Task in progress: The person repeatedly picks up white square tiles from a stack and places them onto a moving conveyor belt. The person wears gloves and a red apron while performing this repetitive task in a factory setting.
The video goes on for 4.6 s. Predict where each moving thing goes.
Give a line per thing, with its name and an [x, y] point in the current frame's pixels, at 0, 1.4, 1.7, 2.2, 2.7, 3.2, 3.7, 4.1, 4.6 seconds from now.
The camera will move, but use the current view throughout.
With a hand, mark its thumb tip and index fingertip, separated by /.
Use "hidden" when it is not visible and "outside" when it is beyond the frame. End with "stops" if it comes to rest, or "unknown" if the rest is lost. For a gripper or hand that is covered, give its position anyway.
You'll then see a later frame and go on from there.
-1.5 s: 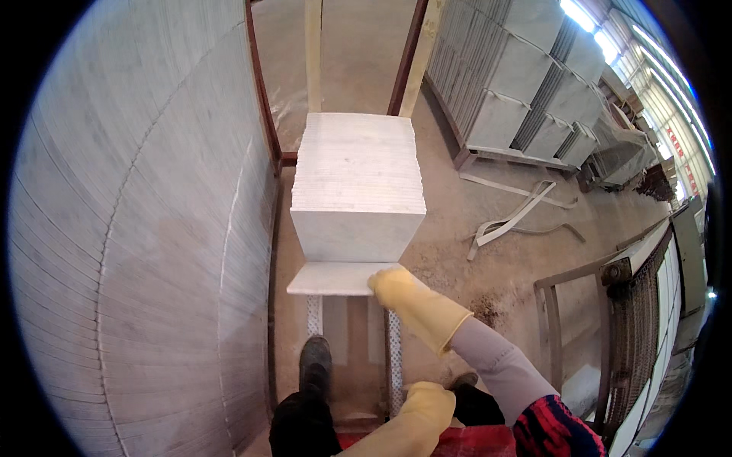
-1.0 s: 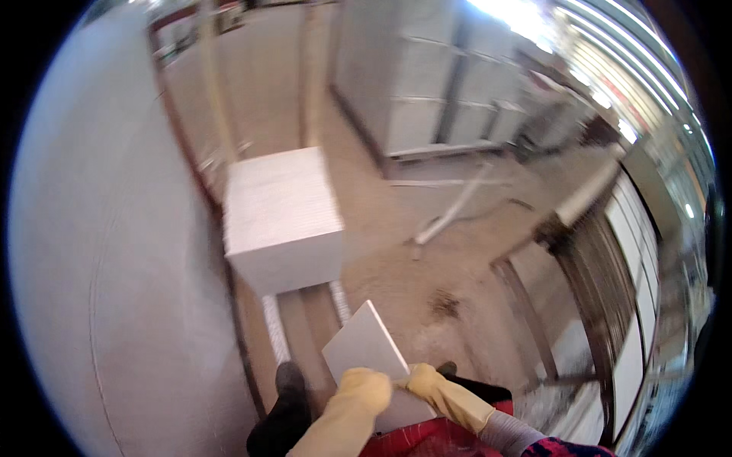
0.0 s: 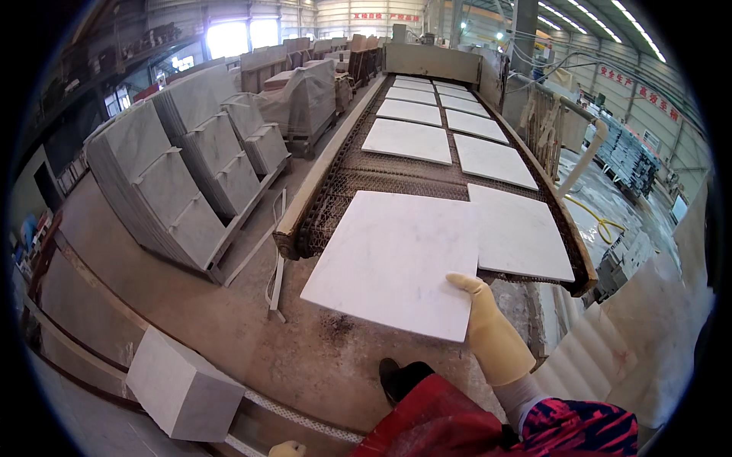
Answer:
white square marble tile: [395, 260] [398, 250] [398, 245] [390, 235] [393, 224] [394, 203] [393, 195] [399, 193] [404, 193]
left hand: [304, 446]/[298, 445] [312, 437]/[305, 435] [314, 436]/[307, 436] [312, 434]/[306, 430] [310, 433]/[304, 427] [316, 433]/[310, 429] [314, 434]/[310, 432] [317, 438]/[313, 435] [323, 438]/[318, 435]
right hand: [452, 277]/[438, 276] [418, 310]/[402, 306] [424, 289]/[400, 297] [395, 301]/[382, 295] [384, 272]/[375, 250] [386, 244]/[379, 223] [391, 236]/[385, 214] [406, 232]/[398, 211] [401, 231]/[398, 209]

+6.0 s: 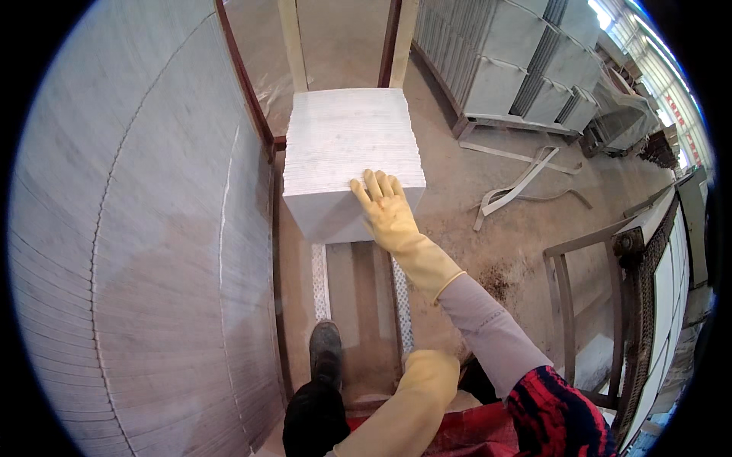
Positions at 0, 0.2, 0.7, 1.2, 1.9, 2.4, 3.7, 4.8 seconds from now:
white square marble tile: [352, 215] [351, 218] [352, 226] [341, 269] [528, 391] [611, 447] [601, 455] [602, 454]
left hand: [439, 381]/[439, 380] [440, 382]/[439, 379] [439, 384]/[439, 381] [434, 376]/[431, 372] [442, 363]/[427, 352] [546, 405]/[539, 397] [597, 416]/[586, 413] [602, 413]/[590, 416]
right hand: [371, 213]/[358, 183] [375, 215]/[360, 187] [373, 232]/[365, 206] [380, 281]/[381, 277] [510, 405]/[510, 393] outside outside outside

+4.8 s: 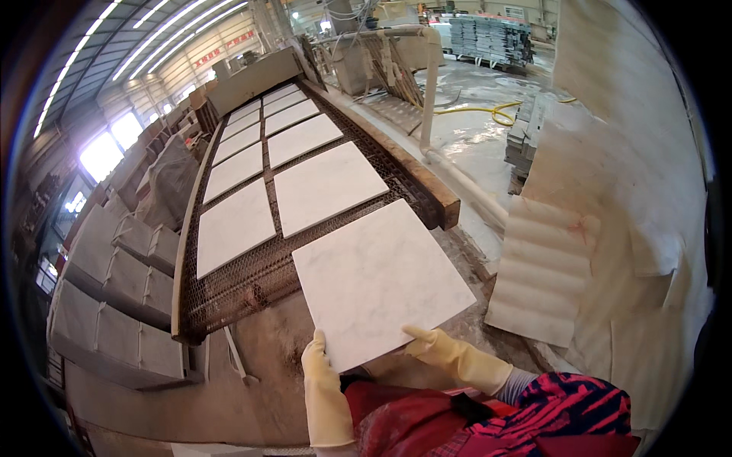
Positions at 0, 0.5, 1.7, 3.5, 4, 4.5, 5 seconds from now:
white square marble tile: [380, 283] [374, 279] [366, 264] [367, 263] [365, 261] [362, 258] [362, 253]
left hand: [318, 328]/[330, 331] [313, 324]/[325, 328] outside outside stops
right hand: [405, 349]/[398, 331] [400, 345]/[393, 323] [401, 296]/[387, 299] [400, 296]/[388, 297] [400, 293]/[387, 294] [398, 290]/[385, 291] [397, 286]/[384, 286]

